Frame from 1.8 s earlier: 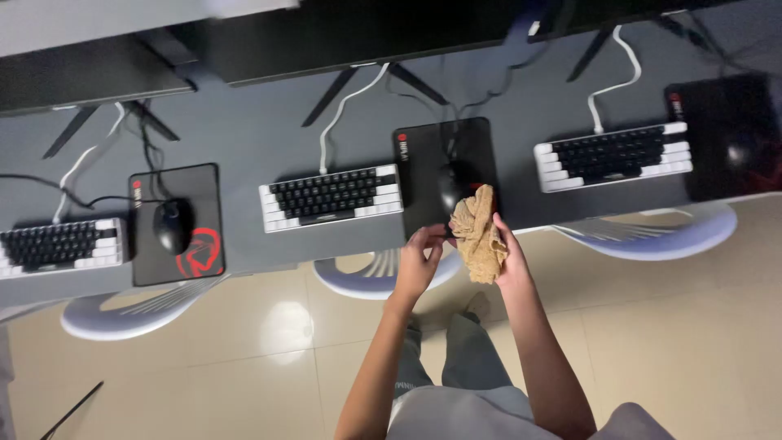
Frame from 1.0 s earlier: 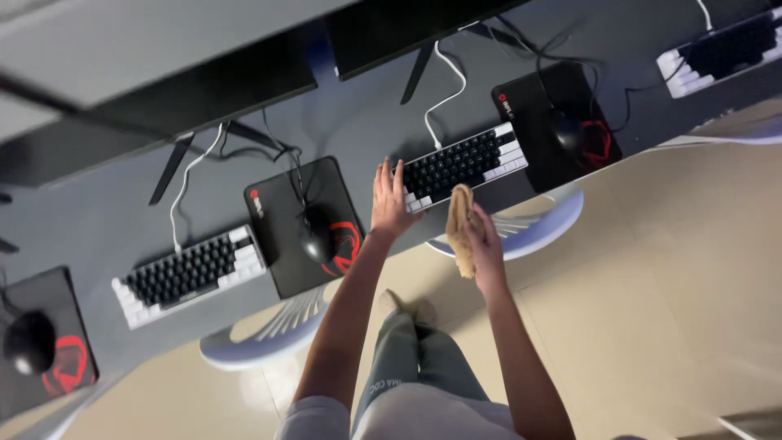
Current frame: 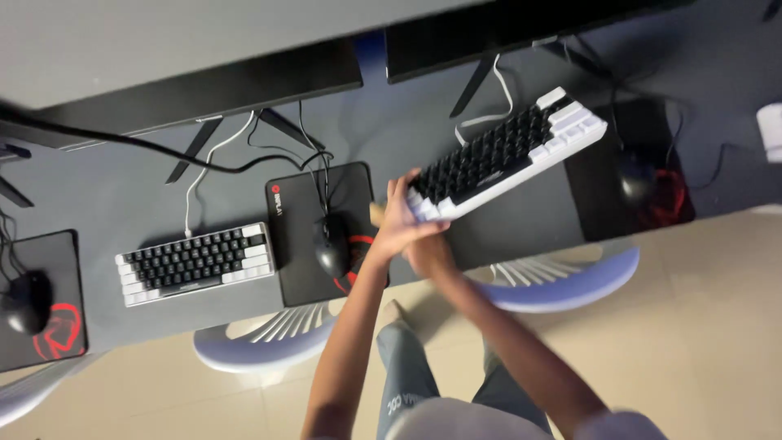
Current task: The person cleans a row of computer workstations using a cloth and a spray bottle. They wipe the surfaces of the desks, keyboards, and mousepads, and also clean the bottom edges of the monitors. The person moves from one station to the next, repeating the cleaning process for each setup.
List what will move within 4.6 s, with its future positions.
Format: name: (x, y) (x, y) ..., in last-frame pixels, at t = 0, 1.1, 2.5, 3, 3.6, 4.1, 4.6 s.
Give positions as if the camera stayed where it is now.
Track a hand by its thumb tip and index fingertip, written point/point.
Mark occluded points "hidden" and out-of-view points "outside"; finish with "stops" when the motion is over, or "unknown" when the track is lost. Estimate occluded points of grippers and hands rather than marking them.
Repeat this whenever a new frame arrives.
tan cleaning cloth: (376, 214) (385, 77) hidden (379, 120) (421, 190) (484, 135) (480, 259)
black and white keyboard: (503, 159) (297, 84) (362, 127) (385, 142) (401, 159) (417, 212) (428, 217)
left hand: (446, 227)/(419, 172) (359, 197)/(314, 146) (345, 221)/(318, 171) (345, 232)/(320, 178) (370, 244)/(331, 203) (393, 278)/(346, 238) (404, 279)/(355, 242)
right hand: (406, 237)/(404, 214) (375, 101)/(368, 80) (419, 68)/(416, 64) (393, 106)/(380, 97) (436, 208)/(422, 187) (502, 158)/(491, 127) (513, 282)/(488, 261)

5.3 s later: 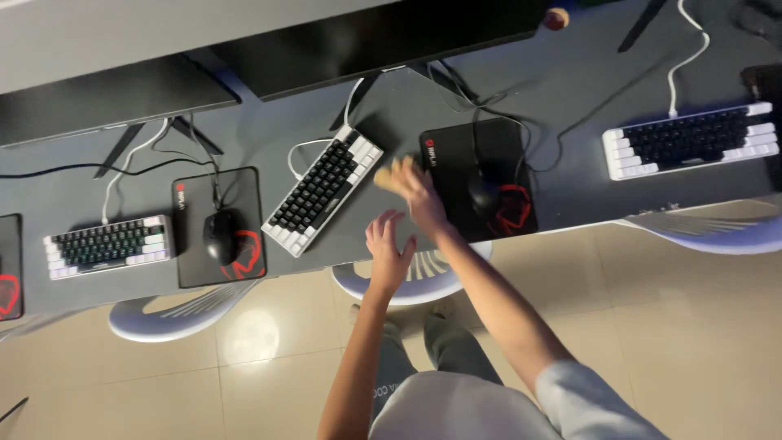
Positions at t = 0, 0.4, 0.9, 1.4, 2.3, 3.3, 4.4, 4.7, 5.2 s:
tan cleaning cloth: (391, 177) (472, 243) (507, 222) (469, 240) (406, 195) (346, 108) (332, 86) (356, 98) (384, 117)
black mousepad with red logo: (478, 181) (478, 181) (457, 179) (445, 167) (376, 162) (356, 157) (337, 157) (336, 162) (340, 178)
black wired mouse: (484, 193) (484, 193) (466, 190) hidden hidden hidden hidden hidden hidden
left hand: (412, 239)/(400, 213) (486, 197)/(456, 167) (430, 192)/(405, 189) (464, 188)/(451, 178) (377, 181)/(369, 176) (354, 165)/(346, 162) (338, 161)/(331, 163) (341, 168)/(332, 168) (347, 191)/(337, 188)
right hand: (408, 192)/(395, 169) (487, 249)/(475, 234) (521, 212)/(515, 202) (478, 224)/(470, 201) (405, 221)/(397, 200) (359, 132)/(359, 112) (338, 89)/(341, 81) (368, 114)/(362, 98) (381, 204)/(375, 179)

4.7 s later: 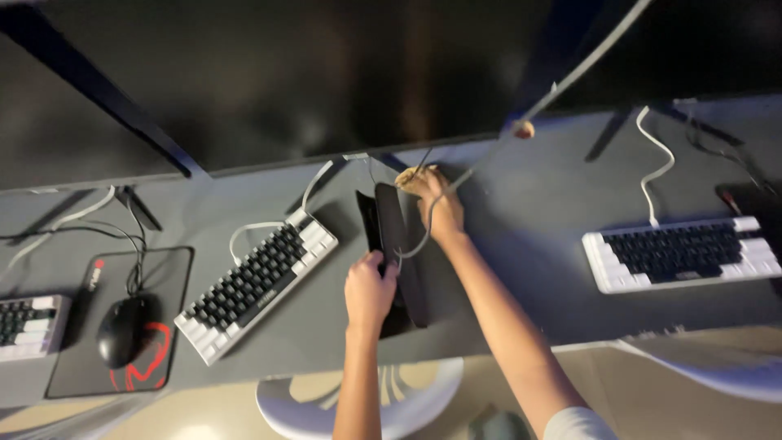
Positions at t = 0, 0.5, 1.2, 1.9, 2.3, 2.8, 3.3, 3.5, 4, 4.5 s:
tan cleaning cloth: (412, 181) (443, 204) (491, 240) (491, 214) (493, 320) (560, 242) (612, 353) (607, 384) (561, 398) (552, 386)
black mousepad with red logo: (391, 257) (387, 266) (416, 281) (400, 295) (429, 300) (450, 298) (489, 301) (488, 308) (479, 298) (477, 296)
black wired mouse: hidden hidden hidden hidden hidden hidden (506, 331) (506, 331) (488, 324) (482, 317)
left hand: (396, 264)/(384, 262) (401, 294)/(389, 288) (435, 312)/(422, 306) (415, 322)/(407, 316) (447, 327)/(436, 313) (482, 323)/(468, 316) (471, 345)/(469, 328) (460, 353)/(450, 329) (445, 378)/(436, 357) (443, 367)/(431, 358)
right hand: (423, 198)/(418, 181) (435, 306)/(432, 277) (496, 259)/(496, 236) (496, 237)/(489, 213) (496, 343)/(481, 318) (573, 264)/(564, 242) (623, 383)/(623, 351) (626, 410)/(619, 383) (572, 374)/(575, 365) (562, 364)/(566, 363)

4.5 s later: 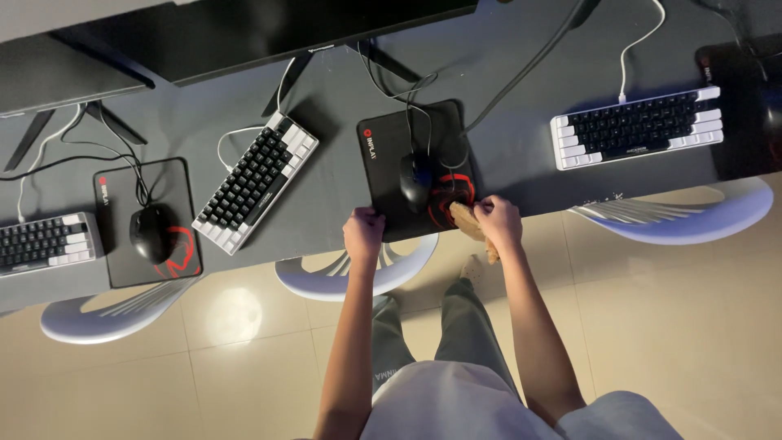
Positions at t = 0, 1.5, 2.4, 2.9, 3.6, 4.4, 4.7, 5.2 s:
tan cleaning cloth: (469, 224) (457, 241) (317, 204) (346, 260) (390, 238) (396, 49) (334, 38) (341, 46)
black and white keyboard: (255, 183) (255, 183) (239, 209) (263, 231) (202, 196) stops
black mousepad with red logo: (418, 170) (362, 131) stops
black wired mouse: (415, 180) (349, 129) stops
left hand: (381, 218)/(371, 212) (357, 214)/(350, 211) (231, 257)/(203, 260) (232, 255)/(208, 247) (294, 228)/(275, 211) (355, 91)/(359, 77) (342, 90)/(346, 74) (334, 86)/(337, 72)
right hand: (476, 204)/(481, 205) (462, 222)/(467, 219) (311, 188)/(315, 168) (346, 242)/(350, 223) (395, 216)/(385, 217) (405, 55)/(404, 41) (343, 48)/(328, 39) (350, 55)/(328, 44)

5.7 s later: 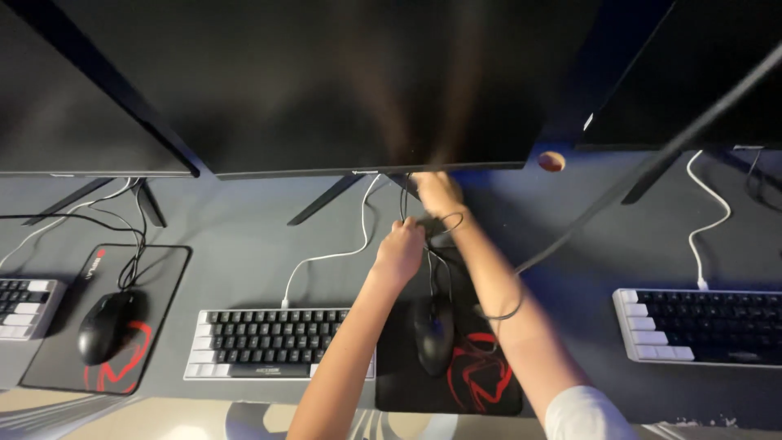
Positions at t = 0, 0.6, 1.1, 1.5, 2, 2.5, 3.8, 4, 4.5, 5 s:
tan cleaning cloth: (418, 178) (449, 187) (481, 196) (518, 202) (511, 390) (508, 268) outside outside outside outside
left hand: (411, 249)/(416, 240) (411, 251)/(410, 236) (479, 430)/(464, 416) (481, 418)/(470, 373) outside/(485, 397) outside outside outside outside outside
right hand: (419, 176)/(416, 175) (448, 177)/(455, 162) (483, 195)/(479, 189) (521, 227)/(504, 197) outside/(504, 400) (510, 314)/(493, 265) outside outside outside outside

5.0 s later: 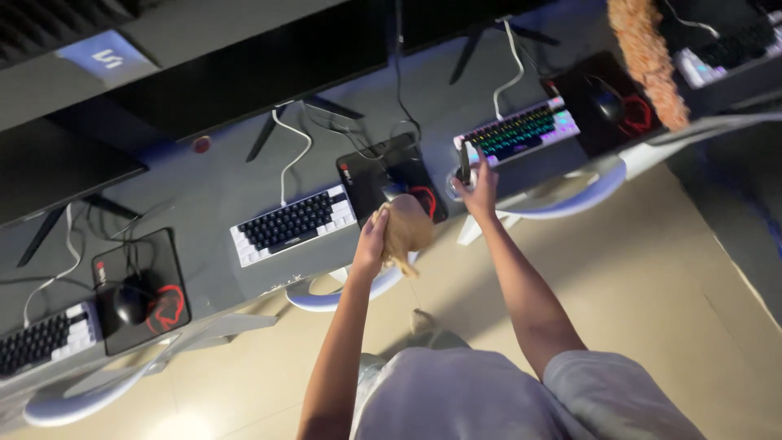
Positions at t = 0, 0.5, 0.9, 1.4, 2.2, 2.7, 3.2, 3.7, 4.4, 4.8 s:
tan cleaning cloth: (406, 230) (390, 221) (331, 271) (282, 321) (344, 256) (407, 209) (409, 207) (410, 210) (340, 250) (238, 246)
clear spray bottle with black trigger: (461, 178) (458, 239) (405, 294) (350, 342) (407, 298) (457, 251) (439, 164) (454, 175) stops
left hand: (384, 212)/(394, 211) (378, 223)/(379, 217) (310, 276)/(312, 258) (257, 335)/(261, 313) (321, 255)/(325, 239) (384, 199)/(392, 189) (387, 192)/(395, 186) (391, 198)/(396, 194) (313, 246)/(310, 247) (251, 292)/(250, 290)
right hand: (453, 182)/(479, 150) (445, 227)/(440, 214) (381, 280)/(377, 279) (341, 320)/(334, 320) (393, 276)/(390, 276) (440, 234)/(432, 224) (431, 166)/(454, 142) (450, 187)/(479, 161) (342, 232)/(345, 225) (259, 265)/(254, 252)

